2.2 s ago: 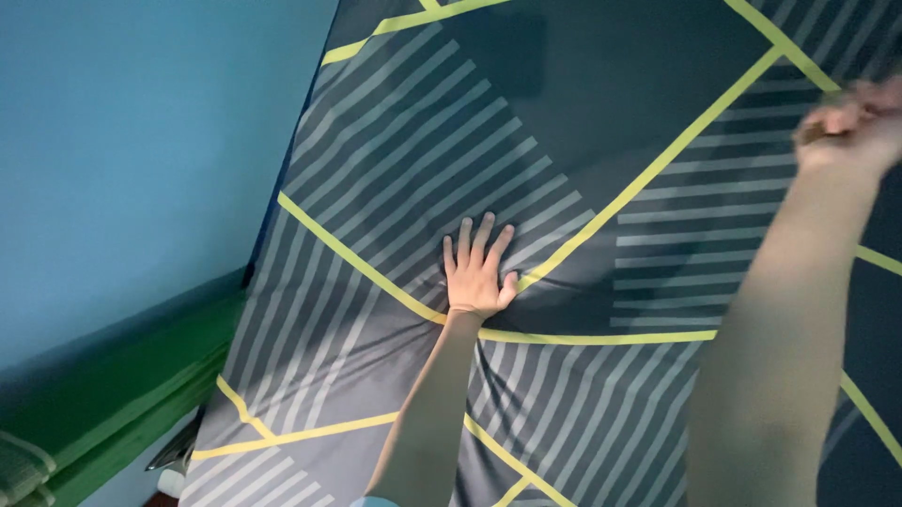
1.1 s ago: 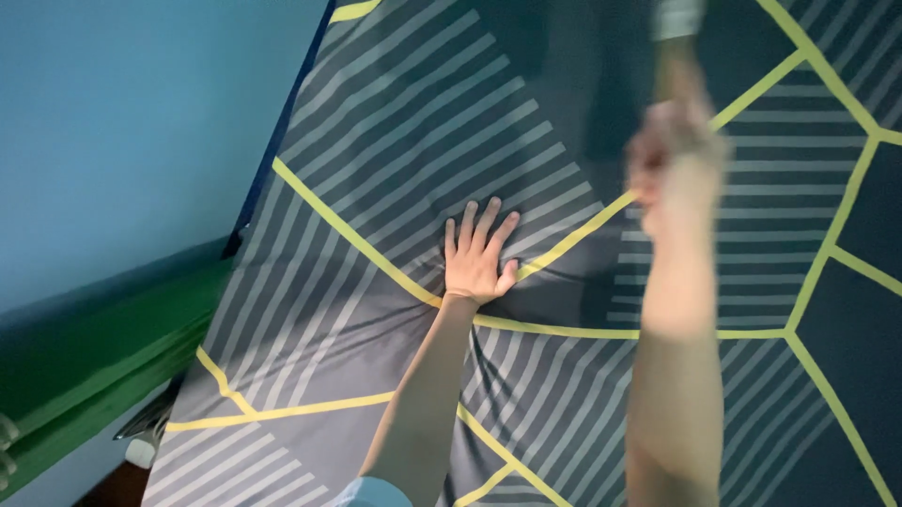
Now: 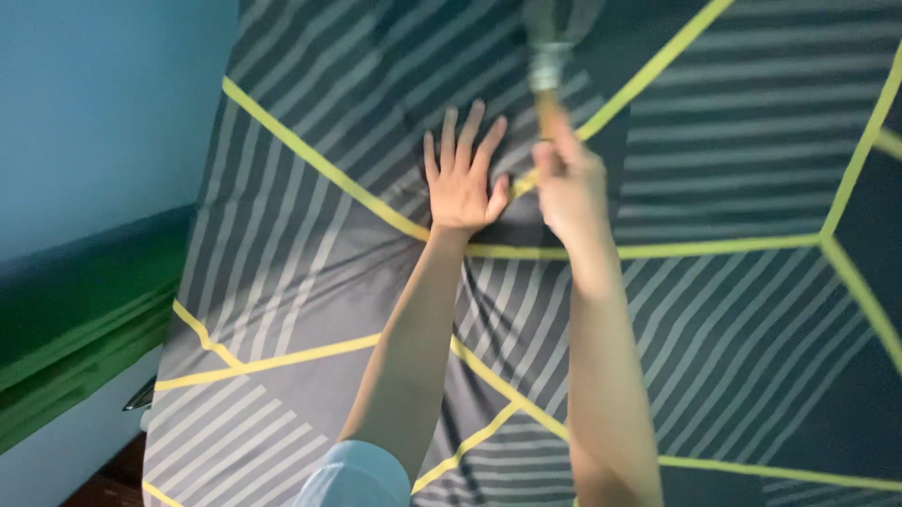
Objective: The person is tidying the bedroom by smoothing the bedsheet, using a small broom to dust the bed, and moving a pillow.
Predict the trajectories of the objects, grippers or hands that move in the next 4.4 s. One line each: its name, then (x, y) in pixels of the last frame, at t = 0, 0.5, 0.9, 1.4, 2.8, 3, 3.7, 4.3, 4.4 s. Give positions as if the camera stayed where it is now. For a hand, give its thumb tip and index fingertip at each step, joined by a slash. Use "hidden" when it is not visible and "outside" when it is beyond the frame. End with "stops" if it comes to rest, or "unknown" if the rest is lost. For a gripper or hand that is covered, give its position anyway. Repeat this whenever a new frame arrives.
small brown stick broom: (550, 25) (723, 282) (249, 322) (384, 341) (539, 505) outside outside outside outside
left hand: (510, 173)/(499, 119) (457, 170)/(449, 161) (214, 422)/(213, 415) outside/(220, 506) outside outside outside outside outside
right hand: (555, 144)/(558, 114) (669, 337)/(630, 320) (351, 405)/(365, 413) (412, 480)/(414, 470) outside outside outside outside outside

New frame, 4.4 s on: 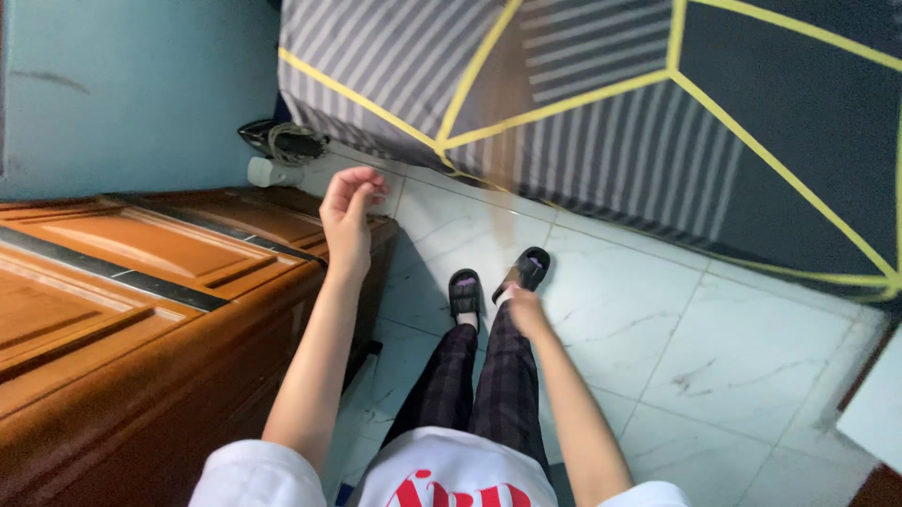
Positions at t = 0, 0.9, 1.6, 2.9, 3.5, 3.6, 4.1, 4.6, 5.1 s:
small brown stick broom: (503, 162) (530, 216) (654, 192) outside outside outside outside outside outside
left hand: (368, 182)/(372, 171) (704, 169)/(716, 164) outside outside outside outside outside outside outside
right hand: (512, 284)/(502, 285) (643, 308)/(638, 326) (762, 288)/(743, 298) outside outside outside outside outside outside

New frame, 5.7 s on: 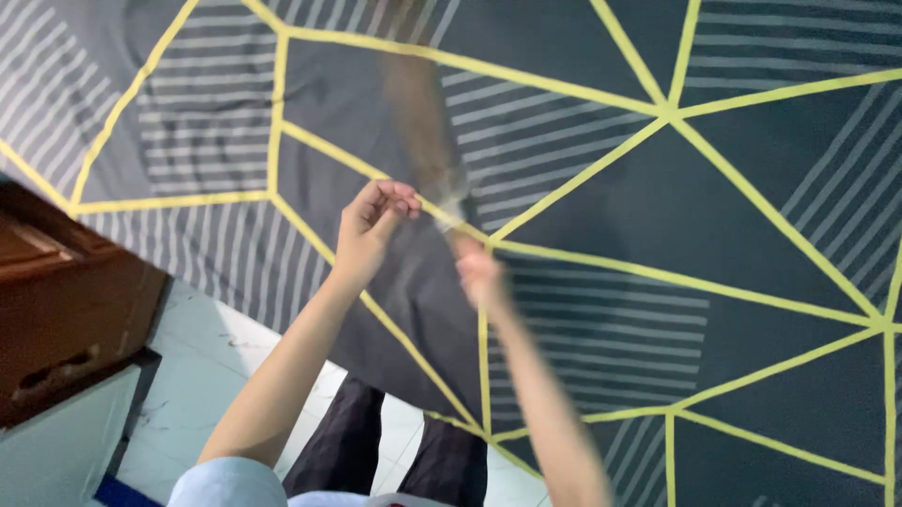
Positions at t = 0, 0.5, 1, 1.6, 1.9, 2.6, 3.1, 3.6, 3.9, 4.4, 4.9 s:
small brown stick broom: (426, 127) (678, 224) (231, 277) (198, 226) (217, 217) (187, 190) (124, 240) (144, 162) (122, 107) (157, 39) (157, 39)
left hand: (401, 202)/(410, 193) (295, 285)/(302, 276) (202, 353)/(207, 345) (69, 390)/(75, 378) (55, 391)/(61, 381) (57, 365)/(61, 354) (47, 364)/(51, 353) (51, 371)/(53, 360) (46, 376)/(47, 364) (3, 402)/(5, 384) outside
right hand: (465, 259)/(459, 233) (594, 350)/(569, 366) (305, 394)/(321, 405) (224, 346)/(250, 364) (237, 328)/(258, 338) (207, 289)/(237, 294) (163, 261)/(196, 268) (163, 200)/(197, 213) (129, 226)/(155, 221) (159, 218)/(184, 194) (160, 371)/(187, 242)

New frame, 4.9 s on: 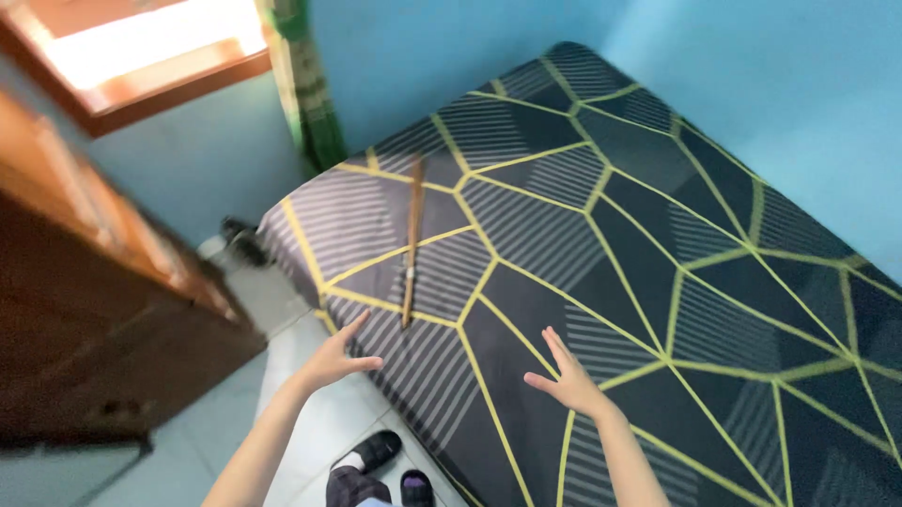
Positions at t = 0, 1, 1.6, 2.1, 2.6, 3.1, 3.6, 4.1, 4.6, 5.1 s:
left hand: (379, 362)/(365, 310) (503, 421)/(554, 388) outside outside outside outside outside outside outside outside
right hand: (524, 378)/(547, 331) outside outside outside outside outside outside outside outside outside

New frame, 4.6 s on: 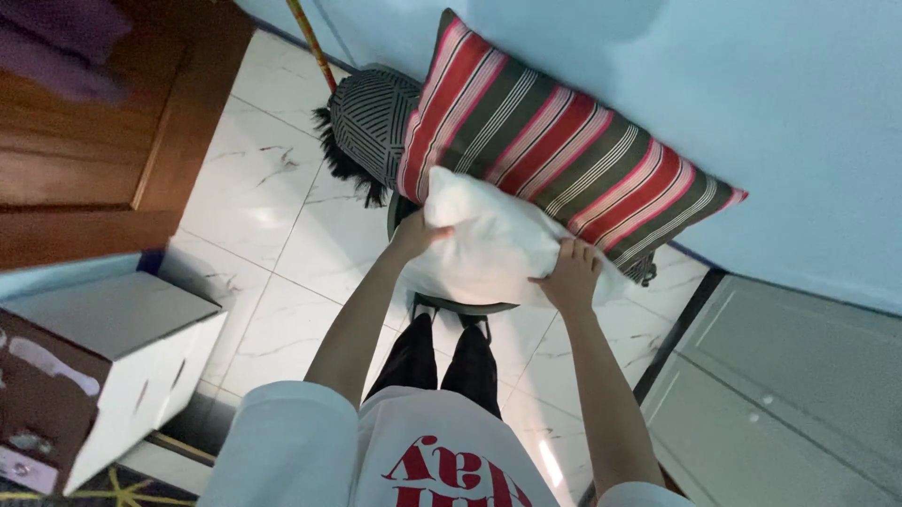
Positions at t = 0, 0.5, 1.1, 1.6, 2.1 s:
white pillow: (496, 246) (486, 279) (275, 476) outside outside
left hand: (455, 231)/(444, 204) (442, 296)/(433, 279) outside outside outside
right hand: (529, 280)/(563, 240) (547, 291)/(547, 256) (308, 425)/(278, 418) outside outside

